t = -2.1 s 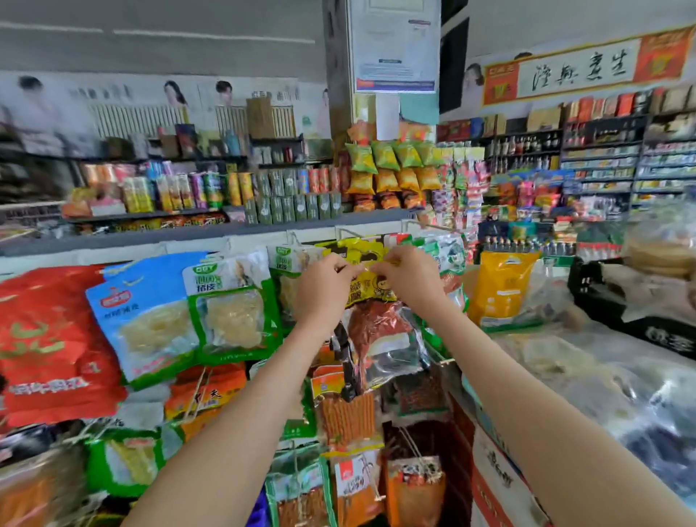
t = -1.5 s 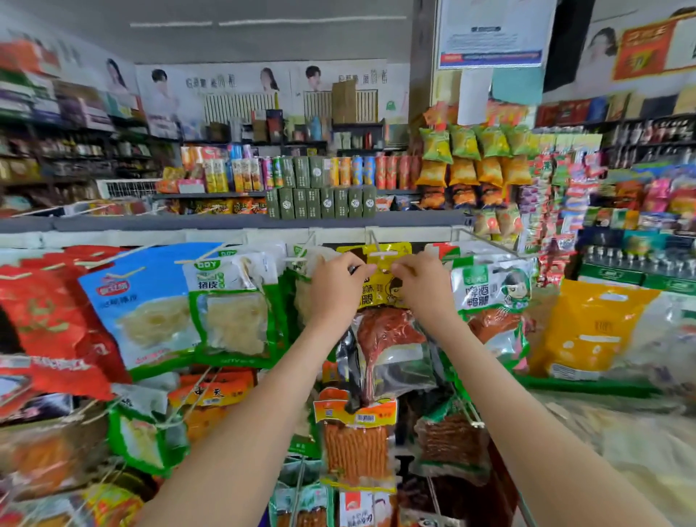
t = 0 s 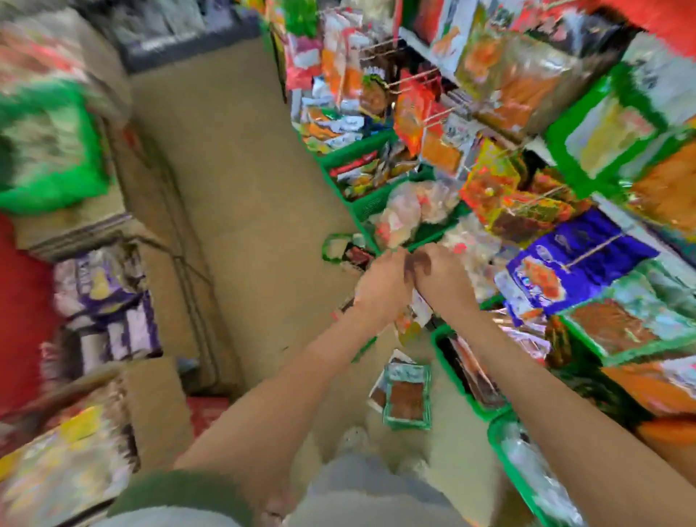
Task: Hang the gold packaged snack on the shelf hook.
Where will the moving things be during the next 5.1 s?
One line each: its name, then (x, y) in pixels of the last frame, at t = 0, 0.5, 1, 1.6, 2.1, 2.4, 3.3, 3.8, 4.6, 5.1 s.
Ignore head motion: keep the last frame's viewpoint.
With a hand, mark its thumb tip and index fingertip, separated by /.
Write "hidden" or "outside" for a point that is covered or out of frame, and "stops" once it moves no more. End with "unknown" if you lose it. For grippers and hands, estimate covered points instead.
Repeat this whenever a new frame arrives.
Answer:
clear bag of round white crisps: hidden hidden hidden outside outside outside outside outside (327, 76) (347, 166)
left hand: (406, 268)/(405, 260) (238, 333)/(237, 327) (186, 241)/(190, 239) (187, 95)/(190, 96) outside outside outside outside (329, 4)/(336, 15) (351, 99)/(356, 111)
right hand: (418, 263)/(416, 259) (269, 315)/(270, 313) (212, 234)/(216, 234) (202, 101)/(206, 103) outside outside outside outside (333, 26)/(326, 13) (359, 124)/(356, 124)

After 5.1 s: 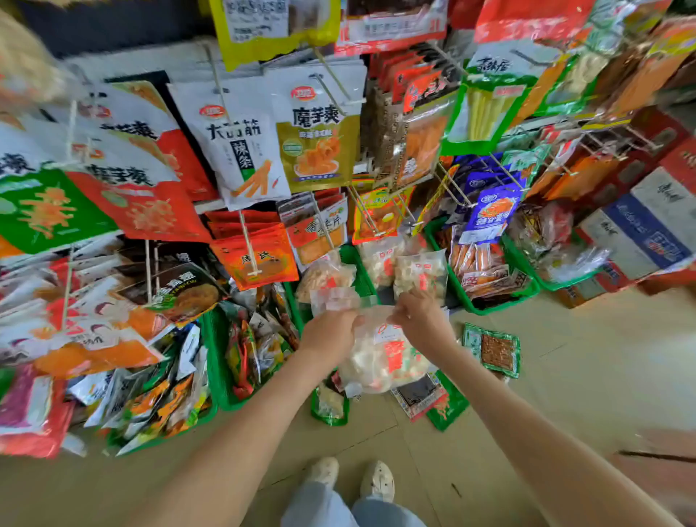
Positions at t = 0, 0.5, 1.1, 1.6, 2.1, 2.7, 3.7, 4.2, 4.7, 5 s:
clear bag of round white crisps: (386, 350) (419, 270) (401, 297) (400, 296) hidden hidden hidden hidden (397, 299) (397, 299)
clear bag of shrimp sticks with red label: (27, 65) (27, 65) (27, 65) (27, 65) (27, 65) (27, 65) outside outside outside outside
left hand: (353, 316)/(359, 315) (400, 257)/(409, 251) (392, 279)/(389, 279) (397, 285)/(391, 267) (383, 241)/(376, 241) (28, 240)/(38, 238) outside unknown
right hand: (392, 314)/(401, 319) (429, 273)/(463, 242) (410, 293)/(426, 279) (411, 292)/(427, 275) (395, 236)/(387, 226) (98, 194)/(91, 176) outside outside outside outside

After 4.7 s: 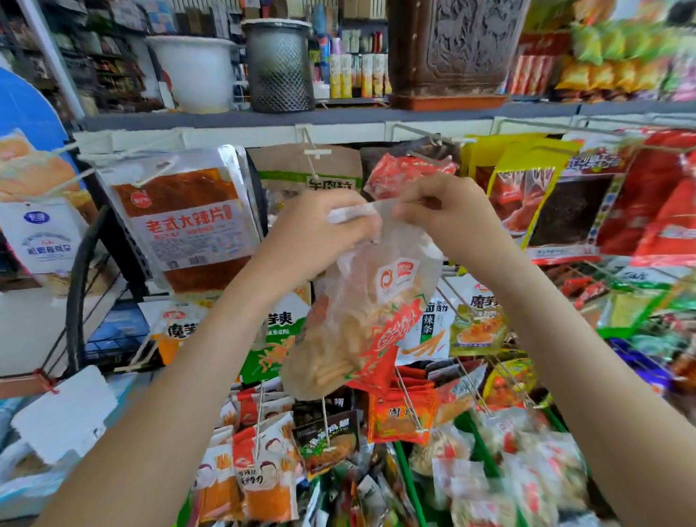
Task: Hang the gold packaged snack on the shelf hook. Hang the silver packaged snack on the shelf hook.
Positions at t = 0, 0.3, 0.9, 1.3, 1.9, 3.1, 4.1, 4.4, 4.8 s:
clear bag of shrimp sticks with red label: (364, 304) (406, 307) (615, 409) (549, 469) (486, 516) outside (470, 517) stops
red and white konjac snack pouch: (375, 375) (375, 375) (375, 375) (375, 375) (375, 375) (375, 375) (375, 375) (375, 375) (360, 344)
left hand: (378, 220)/(379, 235) (468, 221)/(462, 239) (602, 339)/(605, 348) (551, 477)/(534, 465) (468, 509)/(469, 514) outside (487, 396)/(494, 406) (411, 363)/(392, 363) (308, 371)/(302, 364)
right hand: (393, 204)/(393, 210) (479, 209)/(477, 208) (612, 328)/(609, 327) (567, 448)/(565, 449) outside outside (505, 390)/(492, 381) (438, 349)/(423, 326) (387, 337)/(388, 298)

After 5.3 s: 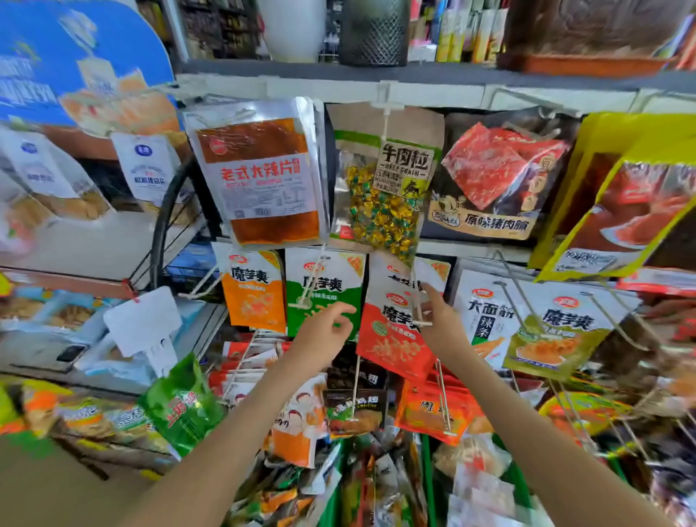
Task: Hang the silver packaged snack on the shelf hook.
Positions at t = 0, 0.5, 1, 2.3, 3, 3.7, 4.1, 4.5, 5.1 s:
left hand: (350, 318)/(356, 306) (395, 304)/(392, 278) (446, 269)/(447, 248) outside outside outside outside outside (559, 464)/(545, 468)
right hand: (422, 324)/(423, 284) (424, 297)/(417, 277) (465, 265)/(466, 243) outside outside outside outside outside (578, 471)/(599, 492)

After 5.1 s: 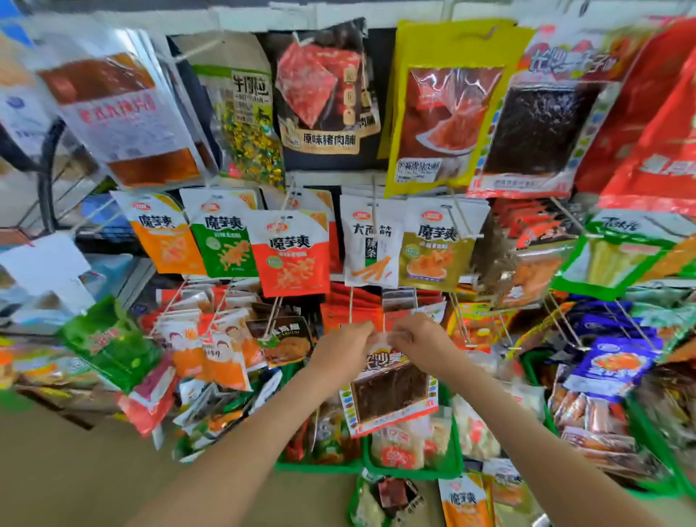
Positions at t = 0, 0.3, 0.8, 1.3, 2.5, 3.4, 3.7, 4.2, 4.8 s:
dark tofu packet with white and red border: (388, 386) (327, 306) (272, 277) (313, 287) (608, 142) (552, 120) stops
left hand: (376, 332)/(371, 339) (325, 260)/(322, 266) (263, 227)/(262, 232) (314, 228)/(311, 232) outside/(651, 17) (568, 191)/(577, 161) (583, 283)/(584, 260) (602, 376)/(590, 353) (587, 479)/(579, 478)
right hand: (392, 336)/(397, 346) (345, 269)/(348, 278) (281, 235)/(284, 241) (323, 226)/(321, 239) (695, 5)/(689, 27) (596, 193)/(602, 161) (610, 304)/(601, 288) (690, 415)/(679, 403) (668, 525)/(661, 517)

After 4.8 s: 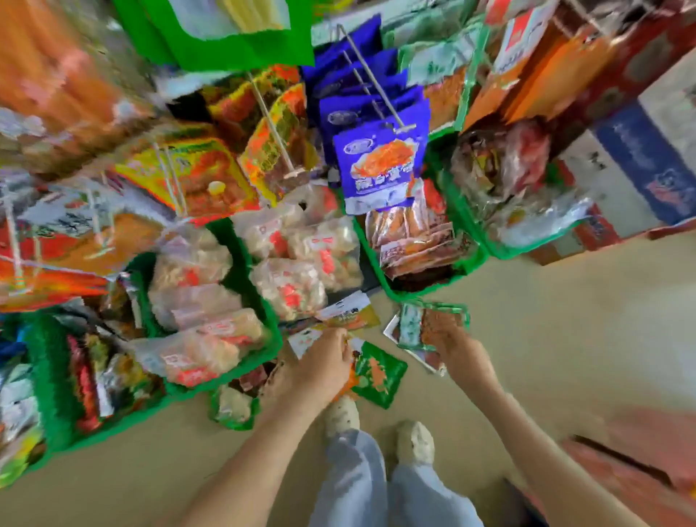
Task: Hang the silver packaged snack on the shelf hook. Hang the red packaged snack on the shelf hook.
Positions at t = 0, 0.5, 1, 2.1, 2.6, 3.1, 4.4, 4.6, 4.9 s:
silver packet of spicy tofu sheet: (415, 350) (415, 350) (422, 344) (444, 318) (462, 348) (363, 364) hidden hidden hidden
green packets of skewered snacks: (432, 325) (432, 325) (432, 325) (475, 325) (488, 326) (488, 326) hidden hidden hidden
left hand: (349, 342)/(345, 341) (406, 336)/(403, 327) (410, 338)/(413, 327) (448, 332)/(446, 338) (447, 339)/(448, 337) (337, 345)/(310, 289) unknown
right hand: (436, 345)/(434, 335) (441, 357)/(443, 350) (435, 353)/(464, 342) (451, 358)/(462, 348) (471, 341)/(485, 316) (434, 270)/(424, 270) unknown

